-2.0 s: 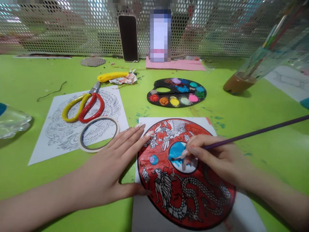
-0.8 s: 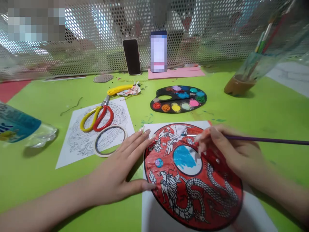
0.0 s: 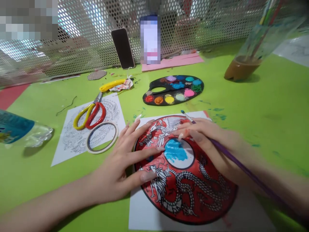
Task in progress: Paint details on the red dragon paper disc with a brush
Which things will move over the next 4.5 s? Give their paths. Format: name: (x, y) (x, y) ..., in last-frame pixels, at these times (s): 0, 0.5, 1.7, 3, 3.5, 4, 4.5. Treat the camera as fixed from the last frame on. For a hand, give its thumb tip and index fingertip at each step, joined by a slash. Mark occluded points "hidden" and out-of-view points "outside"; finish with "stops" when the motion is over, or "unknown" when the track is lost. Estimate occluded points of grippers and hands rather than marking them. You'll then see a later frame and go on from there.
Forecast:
purple-handled paintbrush: (232, 159) (224, 159) (226, 157) (223, 170) (230, 174) (216, 178) (199, 169)
right hand: (190, 134)/(181, 141) (186, 138)/(177, 140) (189, 136)/(181, 141) (181, 160)/(176, 150) (174, 156)/(167, 159) (171, 146)/(166, 158) (156, 155)/(166, 166)

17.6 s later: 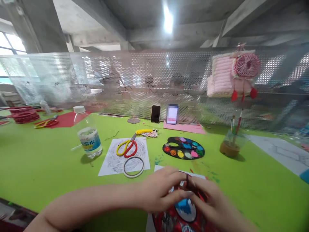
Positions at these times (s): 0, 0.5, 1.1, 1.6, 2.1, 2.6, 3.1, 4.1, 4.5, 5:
purple-handled paintbrush: (187, 187) (205, 174) (220, 181) (226, 183) (229, 186) (229, 188) (233, 193) (236, 183) (230, 183) (226, 182)
left hand: (190, 197)/(187, 190) (160, 179)/(163, 163) (159, 179)/(163, 165) (159, 178)/(162, 164) (156, 178)/(162, 163) (156, 178)/(162, 164) (155, 178)/(162, 164) (157, 177)/(162, 164) stops
right hand: (186, 190)/(188, 200) (196, 177)/(195, 184) (200, 179)/(204, 194) (202, 180)/(205, 197) (204, 181)/(204, 196) (204, 183)/(202, 195) (204, 190)/(199, 191) (202, 179)/(205, 195) (201, 180)/(202, 195) (199, 182)/(206, 203)

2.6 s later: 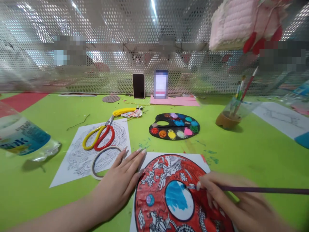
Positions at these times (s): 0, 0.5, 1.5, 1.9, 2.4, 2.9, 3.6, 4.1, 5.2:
purple-handled paintbrush: (246, 189) (250, 193) (263, 183) (251, 185) (242, 180) (239, 185) (238, 180) (235, 174) (230, 143)
right hand: (207, 185)/(201, 194) (205, 191)/(196, 187) (203, 177)/(205, 194) (201, 179)/(202, 195) (198, 180)/(206, 204) (198, 181)/(200, 198) (196, 183)/(204, 207) (198, 180)/(207, 204) (200, 140)/(198, 153)

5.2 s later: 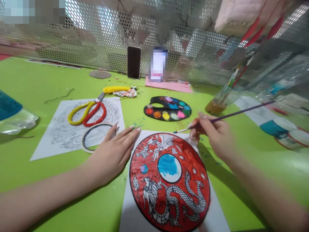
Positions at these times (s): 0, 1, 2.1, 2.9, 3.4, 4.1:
purple-handled paintbrush: (223, 117) (188, 75) (184, 80) (232, 147) (233, 154) (229, 150)
right hand: (197, 116)/(191, 129) (174, 83)/(176, 88) (173, 85)/(175, 89) (200, 149)/(195, 159) (195, 156)/(194, 165) (196, 155)/(194, 166)

